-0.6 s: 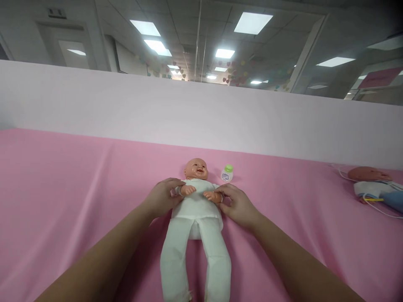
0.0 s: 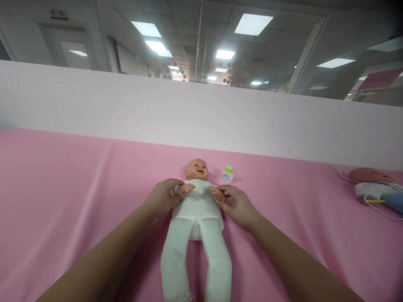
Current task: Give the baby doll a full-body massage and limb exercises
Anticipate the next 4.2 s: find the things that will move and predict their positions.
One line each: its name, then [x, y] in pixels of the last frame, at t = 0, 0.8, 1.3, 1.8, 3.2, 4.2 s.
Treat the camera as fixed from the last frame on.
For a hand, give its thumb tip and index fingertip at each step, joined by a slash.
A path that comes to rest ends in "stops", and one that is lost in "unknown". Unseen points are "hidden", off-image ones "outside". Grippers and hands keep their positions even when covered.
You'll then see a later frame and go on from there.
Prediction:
left hand: [182, 195]/[186, 187] [161, 179]/[163, 181] [184, 200]/[191, 194] [178, 184]/[178, 183] [186, 199]/[191, 193] [166, 178]/[163, 176]
right hand: [220, 202]/[215, 191] [236, 185]/[248, 180] [219, 207]/[209, 203] [227, 189]/[230, 179] [215, 206]/[204, 196] [234, 184]/[237, 176]

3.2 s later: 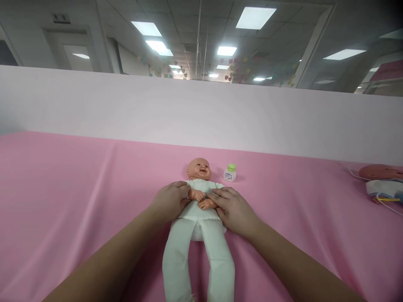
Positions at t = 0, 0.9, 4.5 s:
left hand: [188, 199]/[193, 192] [167, 177]/[165, 175] outside/[173, 285]
right hand: [218, 206]/[205, 195] [237, 183]/[240, 174] [224, 191]/[223, 176]

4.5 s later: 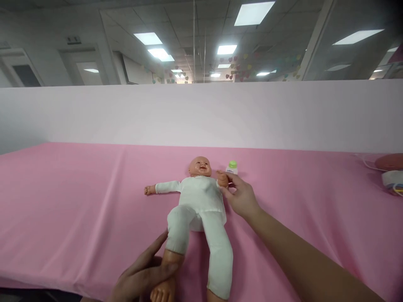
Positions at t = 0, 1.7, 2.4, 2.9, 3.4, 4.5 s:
left hand: [168, 292]/[174, 263] [164, 288]/[165, 263] [190, 232]/[191, 219] unknown
right hand: [223, 186]/[222, 172] [230, 180]/[237, 170] [215, 201]/[205, 194] [237, 179]/[246, 172] [236, 175]/[246, 167] [238, 175]/[244, 170]

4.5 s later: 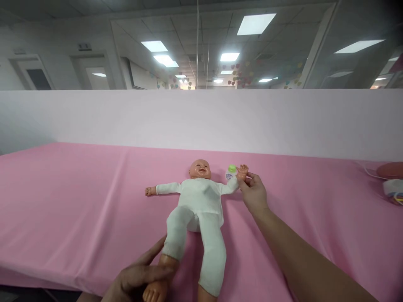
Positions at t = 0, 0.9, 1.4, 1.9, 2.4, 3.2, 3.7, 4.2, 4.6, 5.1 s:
left hand: [163, 301]/[168, 271] [182, 293]/[184, 260] [196, 251]/[195, 225] unknown
right hand: [237, 179]/[243, 174] [214, 196]/[211, 185] [210, 203]/[202, 191] [235, 182]/[237, 188] [241, 178]/[246, 177] [225, 185]/[228, 182] unknown

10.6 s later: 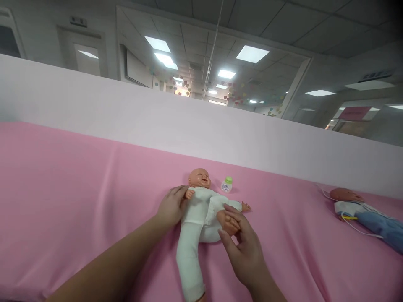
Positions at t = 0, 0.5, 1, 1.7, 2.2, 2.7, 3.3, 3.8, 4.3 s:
left hand: [187, 197]/[190, 188] [164, 181]/[163, 184] [187, 195]/[188, 188] [190, 199]/[192, 192] [165, 182]/[162, 183] [179, 187]/[177, 185] [187, 195]/[188, 189] [163, 185]/[162, 185] [187, 189]/[187, 187]

